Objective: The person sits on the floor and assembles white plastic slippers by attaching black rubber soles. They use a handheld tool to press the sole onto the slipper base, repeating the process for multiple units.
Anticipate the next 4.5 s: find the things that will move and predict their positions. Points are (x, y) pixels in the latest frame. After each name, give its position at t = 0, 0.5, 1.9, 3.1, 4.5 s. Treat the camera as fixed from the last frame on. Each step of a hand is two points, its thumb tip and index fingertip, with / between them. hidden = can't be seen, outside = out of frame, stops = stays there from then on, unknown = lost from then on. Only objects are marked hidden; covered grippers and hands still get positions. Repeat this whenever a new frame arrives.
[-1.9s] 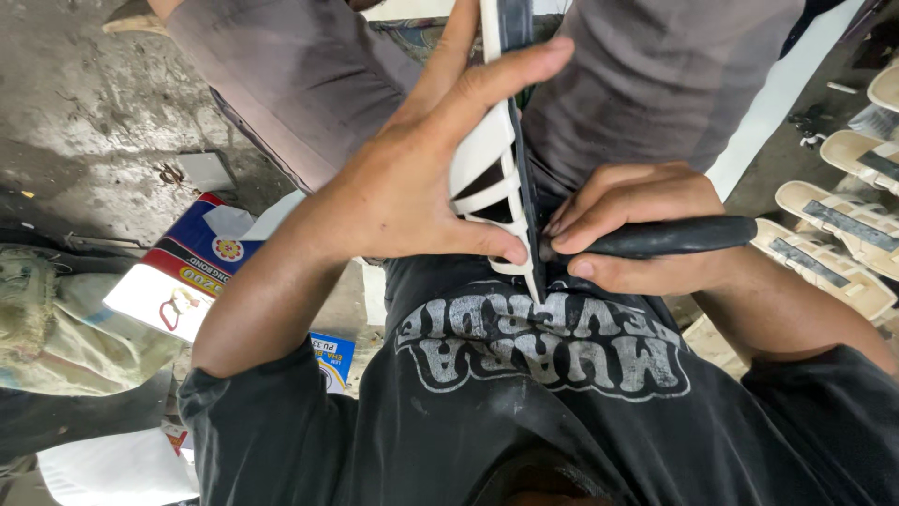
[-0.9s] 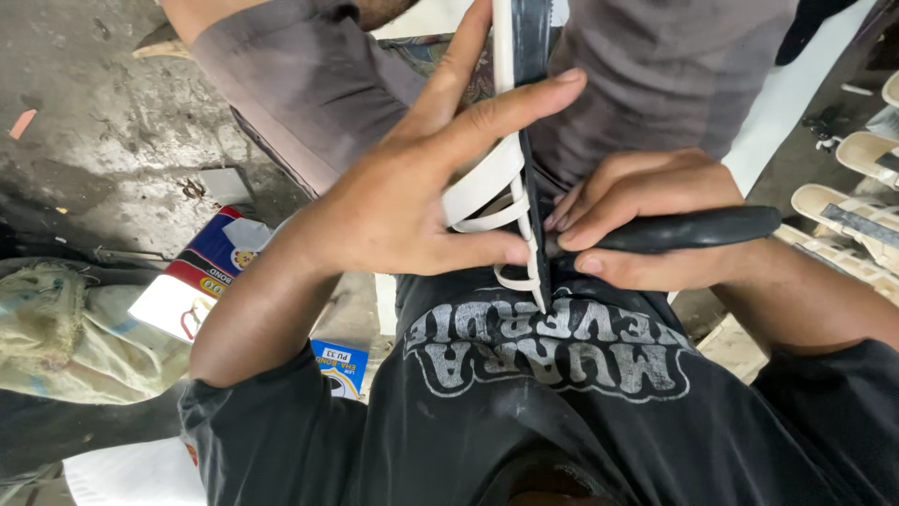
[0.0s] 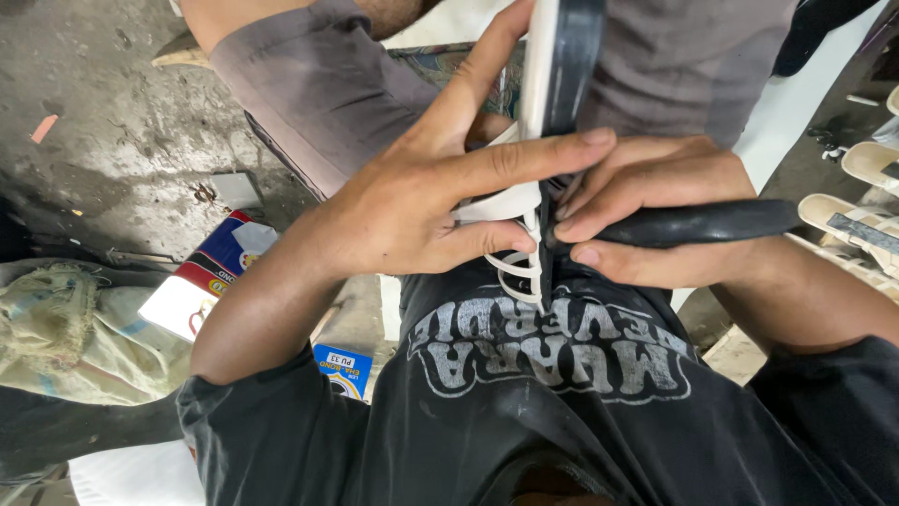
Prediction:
white sandal with crossed straps: (528, 166) (514, 156) (519, 179) (528, 60) outside
black-handled hammer: (669, 225) (668, 203) (672, 201) hidden hidden
left hand: (529, 231)/(569, 141) (495, 208)/(476, 18) (527, 207)/(524, 80) outside outside
right hand: (585, 256)/(581, 230) (593, 245)/(586, 220) (595, 226)/(596, 195) (676, 210)/(672, 137) outside

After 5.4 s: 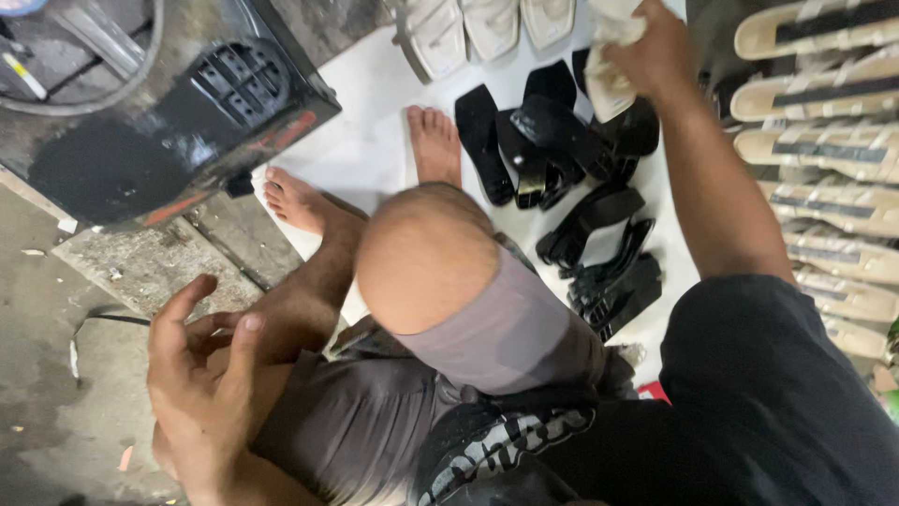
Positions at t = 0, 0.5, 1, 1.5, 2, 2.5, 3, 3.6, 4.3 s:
white sandal with crossed straps: (612, 59) outside outside stops
black rubber sole: (166, 129) (166, 129) (166, 129) (212, 154) outside (53, 142) (59, 210) (496, 327) (496, 327)
white sandal with parallel straps: hidden hidden (183, 241) (183, 241) (183, 241) (183, 241) (183, 241) (212, 187) (90, 457)
left hand: (250, 318)/(199, 279) (262, 305)/(207, 268) (164, 183)/(70, 134) (184, 156)/(181, 125) (70, 175)/outside (149, 179)/(71, 164) (158, 207)/(75, 184) (255, 219)/(201, 202) outside

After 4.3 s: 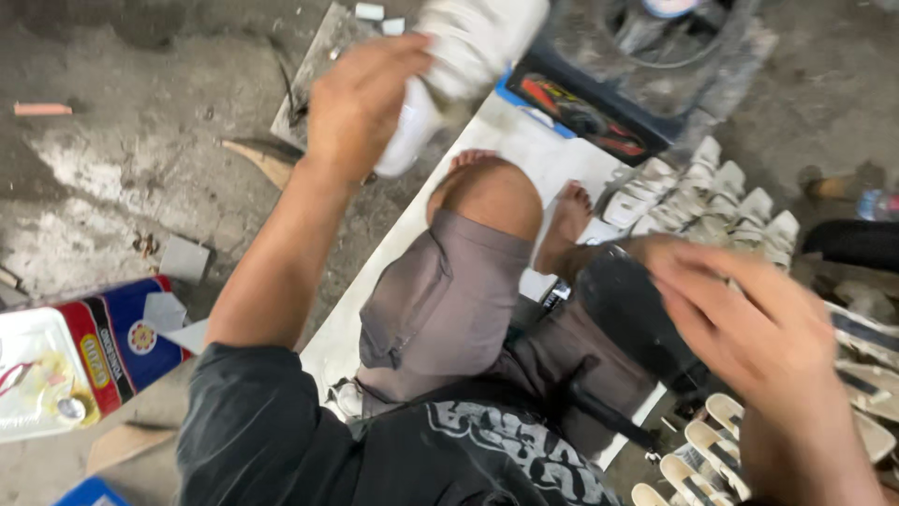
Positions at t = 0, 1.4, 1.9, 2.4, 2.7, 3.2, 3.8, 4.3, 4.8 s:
black rubber sole: (639, 320) (639, 320) (639, 320) (642, 315) (643, 312) (783, 438) (569, 395) (573, 387) (561, 386)
white sandal with parallel straps: (452, 63) hidden (761, 98) (601, 223) (550, 299) (554, 338) (547, 338) (540, 343) (543, 334)
left hand: (403, 83)/(429, 65) (675, 182)/(675, 135) (692, 87)/outside (637, 173)/(618, 125) (554, 240)/(559, 219) (555, 309)/(562, 265) (529, 319)/(575, 283) (534, 324)/(581, 287) (573, 343)/(580, 296)

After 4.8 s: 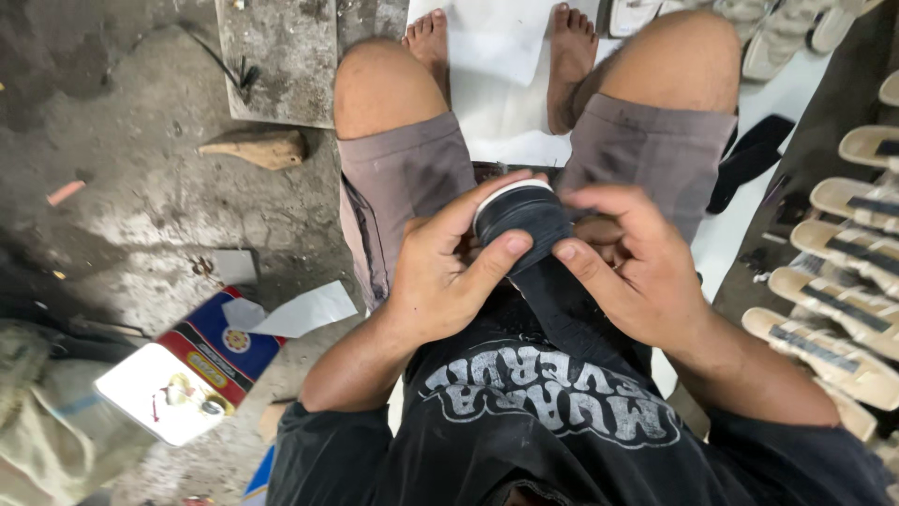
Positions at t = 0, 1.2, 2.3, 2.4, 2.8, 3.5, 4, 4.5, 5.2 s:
black rubber sole: (551, 281) (606, 224) (607, 223) (592, 234) (575, 225) (519, 180) (526, 170) (527, 180) (541, 161)
white sandal with parallel straps: (511, 232) (571, 197) (559, 204) (557, 216) (580, 200) (532, 188) (557, 180) (564, 182) (582, 167)
left hand: (526, 239)/(522, 177) (585, 260)/(552, 192) (563, 238)/(544, 162) (574, 240)/(567, 171) (555, 191)/(555, 162) (478, 104)/(469, 86) (615, 206)/(623, 160) (631, 199)/(638, 182) (633, 185)/(616, 162)
right hand: (566, 251)/(572, 200) (653, 177)/(666, 128) (648, 185)/(653, 174) (639, 203)/(644, 188) (622, 194)/(646, 169) (633, 204)/(680, 160) (636, 209)/(669, 167) (656, 215)/(677, 174) (685, 204)/(685, 165)

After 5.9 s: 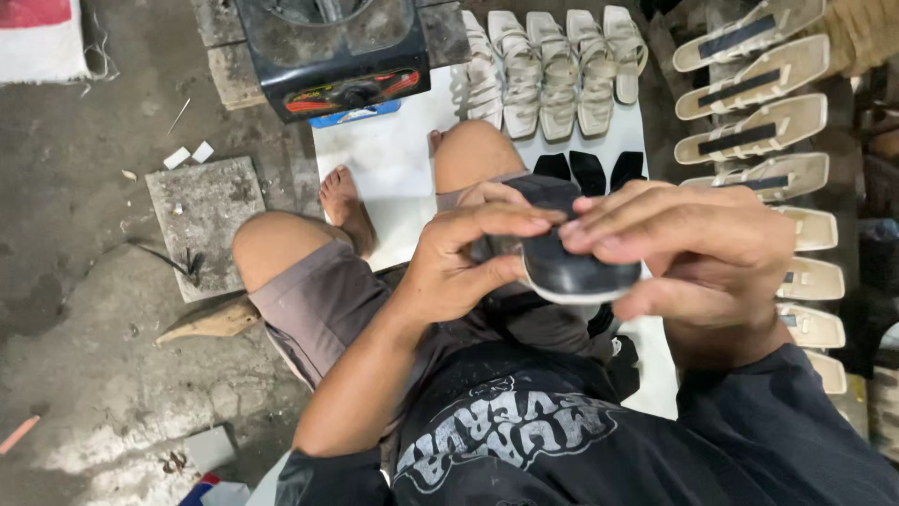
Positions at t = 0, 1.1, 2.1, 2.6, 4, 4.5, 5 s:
black-handled hammer: hidden hidden hidden hidden hidden (511, 289) (563, 299)
black rubber sole: (565, 236) (430, 270) (433, 250) hidden hidden (438, 286) (449, 288)
white sandal with parallel straps: (555, 260) (442, 288) (436, 272) (376, 227) (396, 261) (420, 289) (434, 290)
left hand: (538, 269)/(547, 218) (440, 295)/(408, 274) (426, 269)/(421, 240) (351, 305)/(362, 239) (351, 242)/(340, 224) (430, 287)/(373, 217) (452, 344)/(411, 233)
right hand: (619, 319)/(601, 241) (440, 288)/(439, 269) (455, 245)/(456, 234) (452, 275)/(440, 240) (448, 295)/(455, 270) (522, 306)/(493, 275) (522, 330)/(508, 286)

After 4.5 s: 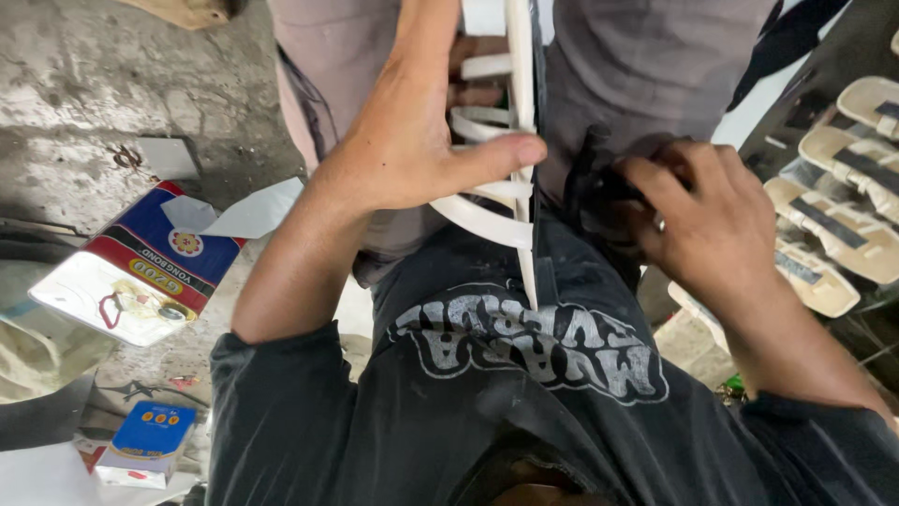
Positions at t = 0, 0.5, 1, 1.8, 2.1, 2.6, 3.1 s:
black-handled hammer: (612, 183) (689, 235) (625, 267) (630, 220) (625, 204) (635, 192) (657, 168)
black rubber sole: (541, 162) (552, 168) (561, 175) (545, 155) stops
white sandal with parallel straps: (511, 155) (527, 160) (539, 165) (521, 151) stops
left hand: (524, 153)/outside (511, 235)/(546, 50) (520, 239)/(559, 62) (514, 219)/(543, 94) (521, 204)/(545, 90) (519, 202)/(545, 105) (523, 167)/(537, 91)
right hand: (614, 212)/(607, 159) (607, 249)/(624, 187) (562, 252)/(565, 234) (563, 244)/(555, 222) (561, 228)/(552, 204) (564, 214)/(555, 191) (575, 186)/(573, 155)

